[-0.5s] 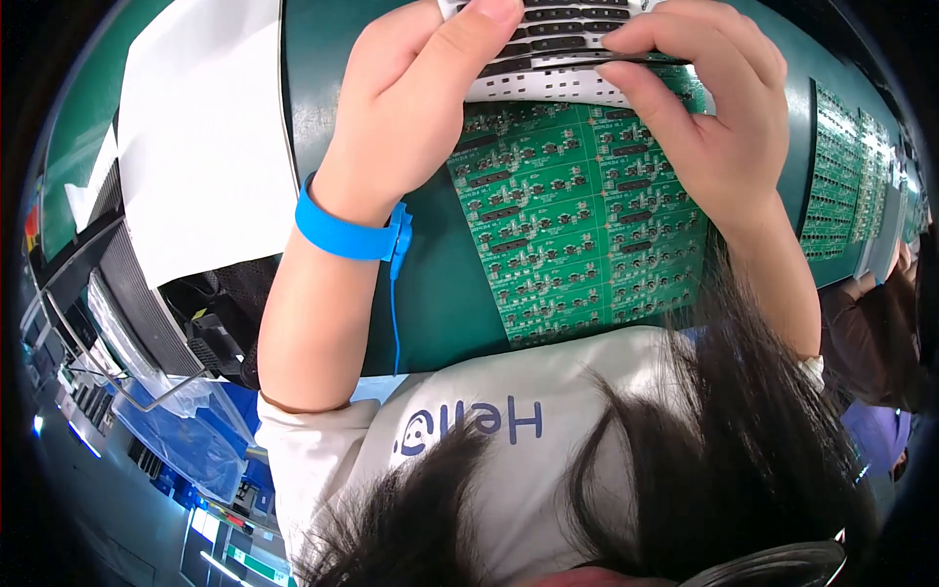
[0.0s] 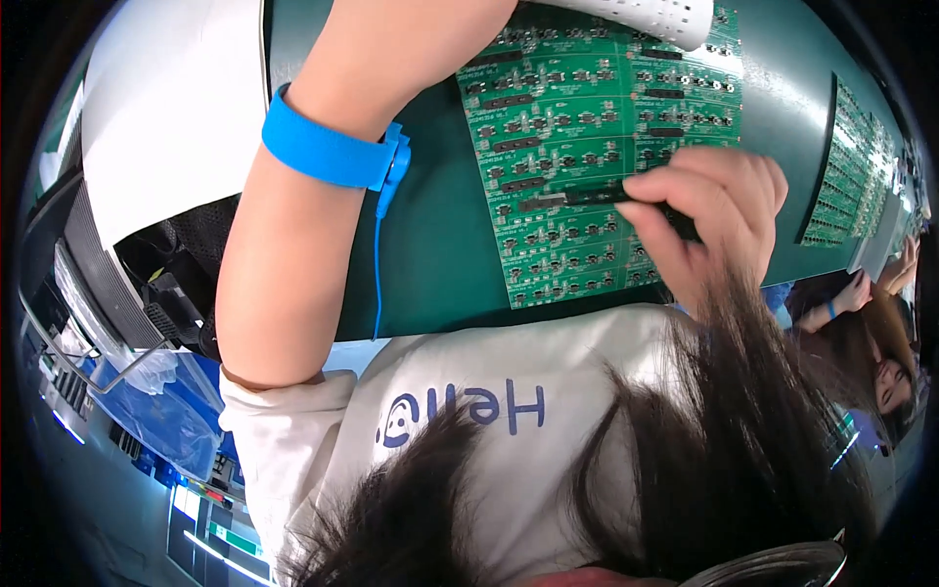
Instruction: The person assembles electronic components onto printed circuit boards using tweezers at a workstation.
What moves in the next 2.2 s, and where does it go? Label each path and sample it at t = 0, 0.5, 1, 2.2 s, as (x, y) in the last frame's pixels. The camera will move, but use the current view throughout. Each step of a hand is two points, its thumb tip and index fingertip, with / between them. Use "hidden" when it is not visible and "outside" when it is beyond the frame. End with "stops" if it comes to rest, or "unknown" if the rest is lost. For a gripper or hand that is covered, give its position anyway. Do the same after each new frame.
black tweezers: (599, 195) (593, 223) stops
white backing sheet of black adhesive strips: (646, 13) (673, 21) (668, 21) (681, 22)
small black adhesive strip: (540, 203) (538, 230) stops
right hand: (632, 203)/(646, 185) (620, 231)/(629, 216) (614, 227)/(628, 213) (627, 232)/(630, 212)

